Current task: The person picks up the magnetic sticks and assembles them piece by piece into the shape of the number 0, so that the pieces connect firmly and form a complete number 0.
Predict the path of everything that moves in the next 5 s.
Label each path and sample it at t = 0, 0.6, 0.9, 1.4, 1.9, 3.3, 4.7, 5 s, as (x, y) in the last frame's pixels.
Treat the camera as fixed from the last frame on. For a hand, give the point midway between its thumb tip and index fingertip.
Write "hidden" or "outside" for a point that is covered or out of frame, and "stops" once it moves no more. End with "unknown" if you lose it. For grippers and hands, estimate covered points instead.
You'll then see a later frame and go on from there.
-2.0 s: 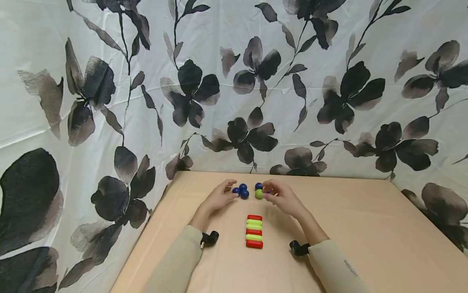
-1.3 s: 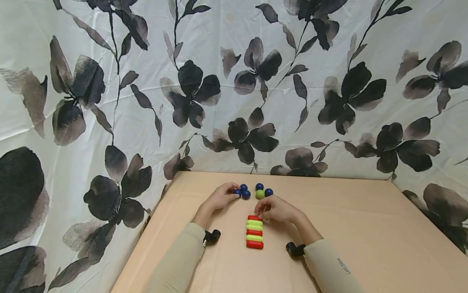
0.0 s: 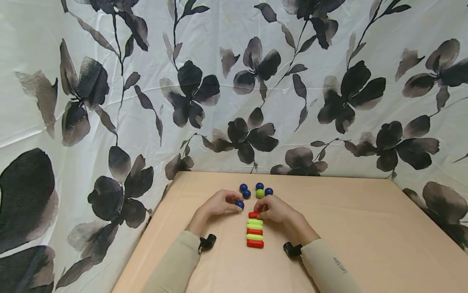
red magnetic stick: (255, 215) (255, 209) stops
blue magnetic ball: (268, 191) (268, 191) (268, 191) (268, 191) hidden (271, 196) (268, 205) (266, 205)
right hand: (254, 217) (254, 211) (253, 211) (251, 210) (258, 199) (267, 196) (264, 206) (263, 206)

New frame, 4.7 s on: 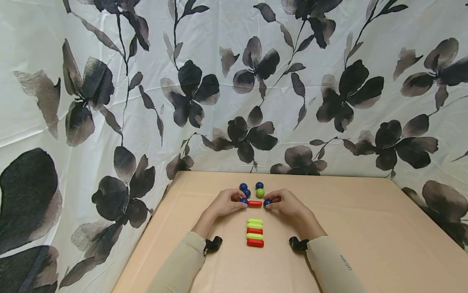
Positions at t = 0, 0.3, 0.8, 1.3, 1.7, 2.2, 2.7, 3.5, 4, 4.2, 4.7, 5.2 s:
yellow-green magnetic stick: (255, 221) (255, 221) (255, 221) (255, 221) (255, 221) (256, 221) (255, 221) (256, 206) (248, 209) (247, 209) stops
left hand: (245, 203) (245, 202) (245, 202) (245, 198) (254, 218) (255, 225) (254, 225) (254, 210) (250, 213) stops

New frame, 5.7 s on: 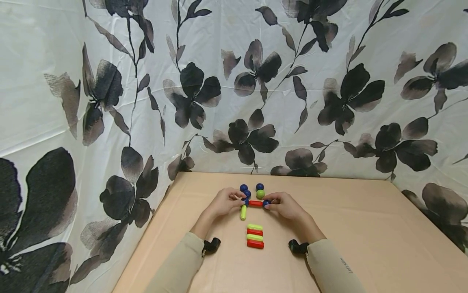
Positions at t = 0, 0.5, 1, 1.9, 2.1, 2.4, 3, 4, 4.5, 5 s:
yellow-green magnetic stick: (255, 227) (255, 227) (255, 227) (254, 226) (254, 226) (254, 222) hidden (263, 211) (270, 212) (268, 213)
right hand: (263, 204) (264, 201) (258, 209) (253, 228) (253, 227) (252, 225) (251, 223) (260, 214) (267, 214) (263, 216)

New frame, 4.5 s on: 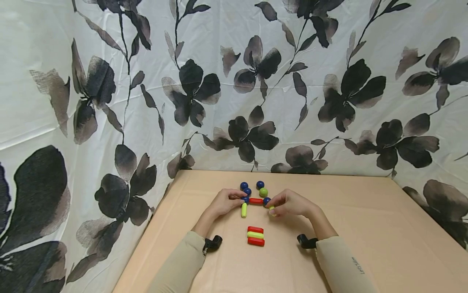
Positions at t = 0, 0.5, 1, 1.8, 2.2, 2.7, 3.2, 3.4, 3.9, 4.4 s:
left hand: (244, 200) (244, 200) (244, 200) (244, 199) (244, 199) (244, 199) (244, 199) (243, 195) (251, 189) (252, 191)
right hand: (268, 211) (264, 213) (264, 212) (264, 210) (269, 200) stops

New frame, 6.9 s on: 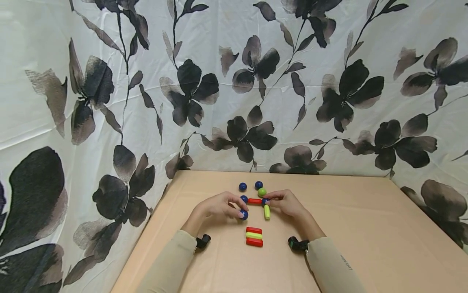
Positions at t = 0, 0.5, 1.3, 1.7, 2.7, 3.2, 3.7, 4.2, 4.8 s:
left hand: (243, 215) (245, 222) (245, 224) (243, 223) (243, 199) stops
right hand: (265, 201) (264, 201) (264, 201) (264, 201) (264, 201) (264, 200) (264, 190) (259, 191) (259, 192)

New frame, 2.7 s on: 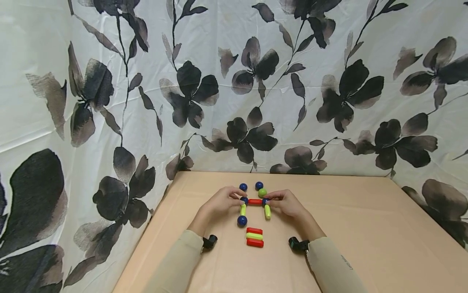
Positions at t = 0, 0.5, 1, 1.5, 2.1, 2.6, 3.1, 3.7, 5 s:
green magnetic ball: (263, 193) (263, 193) (263, 193) (262, 193) (263, 193) (266, 190) (267, 192) (268, 203) (266, 224)
right hand: (264, 202) (264, 201) (264, 191) (259, 192) (259, 193) (262, 187) (262, 193) (265, 205) (263, 226)

